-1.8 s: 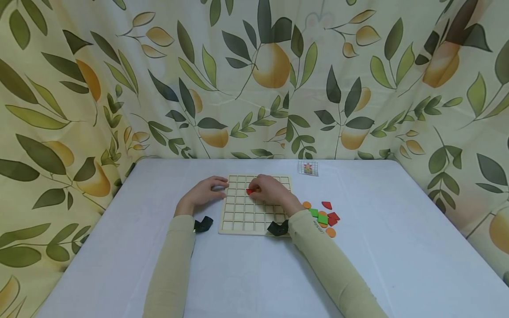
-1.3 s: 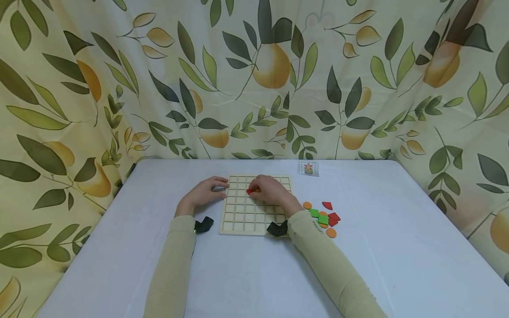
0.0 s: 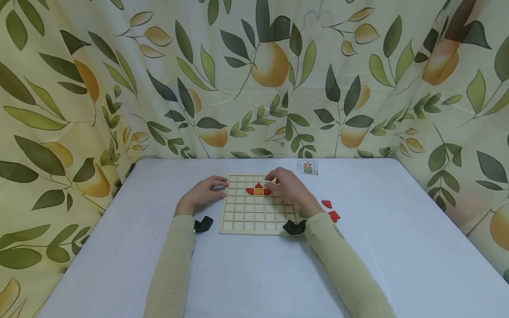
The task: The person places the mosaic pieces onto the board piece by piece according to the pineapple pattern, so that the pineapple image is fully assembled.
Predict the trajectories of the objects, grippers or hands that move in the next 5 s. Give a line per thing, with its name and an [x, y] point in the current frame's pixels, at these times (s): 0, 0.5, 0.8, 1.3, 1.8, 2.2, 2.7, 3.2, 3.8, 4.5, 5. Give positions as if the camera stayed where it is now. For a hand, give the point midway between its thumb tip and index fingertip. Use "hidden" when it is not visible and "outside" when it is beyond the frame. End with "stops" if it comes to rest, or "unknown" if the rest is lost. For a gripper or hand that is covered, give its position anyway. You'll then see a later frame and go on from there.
orange round mosaic piece: [307, 204] [307, 204] [307, 204] [307, 204] [307, 204] [307, 204] [307, 204] [305, 203] [305, 201] [300, 187] [280, 186]
right hand: [274, 184] [303, 182] [316, 184] [331, 189] [335, 194] [325, 200] [318, 201] [314, 203] [313, 201] [308, 189] [289, 189]

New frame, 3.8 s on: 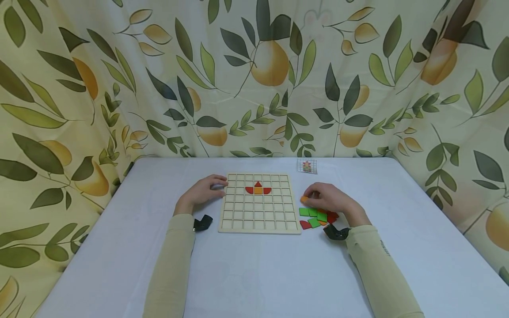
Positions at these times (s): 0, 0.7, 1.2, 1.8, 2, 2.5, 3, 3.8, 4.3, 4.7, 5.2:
orange round mosaic piece: [305, 200] [300, 186] [280, 185] [261, 193] [259, 196] stops
right hand: [312, 200] [308, 188] [288, 188] [269, 195] [268, 197] [266, 198] [267, 199] [284, 189] [308, 183] [331, 191] [335, 202]

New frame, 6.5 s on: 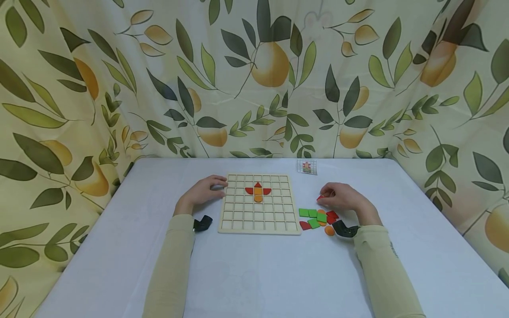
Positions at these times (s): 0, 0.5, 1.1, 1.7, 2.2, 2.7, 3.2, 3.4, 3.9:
red quarter-circle mosaic piece: [321, 198] [320, 197] [319, 197] [318, 197] [318, 195] [317, 193] [294, 179] [280, 181] [267, 195]
right hand: [328, 200] [328, 199] [327, 199] [327, 198] [326, 197] [323, 195] [301, 181] [287, 184] [275, 198]

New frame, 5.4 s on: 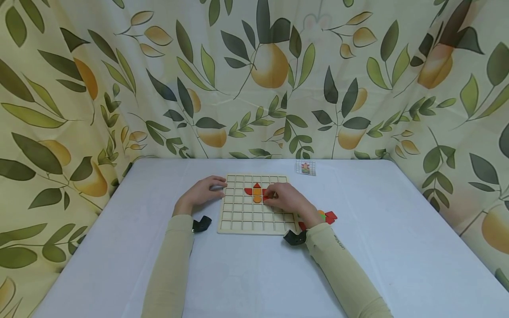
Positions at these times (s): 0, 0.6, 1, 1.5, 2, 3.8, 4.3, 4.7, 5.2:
red quarter-circle mosaic piece: [332, 216] [332, 216] [332, 216] [332, 216] [331, 215] [320, 200] [318, 200] [315, 201] [314, 201]
right hand: [274, 200] [278, 195] [305, 178] [334, 200] [338, 214] [329, 201] [327, 202] stops

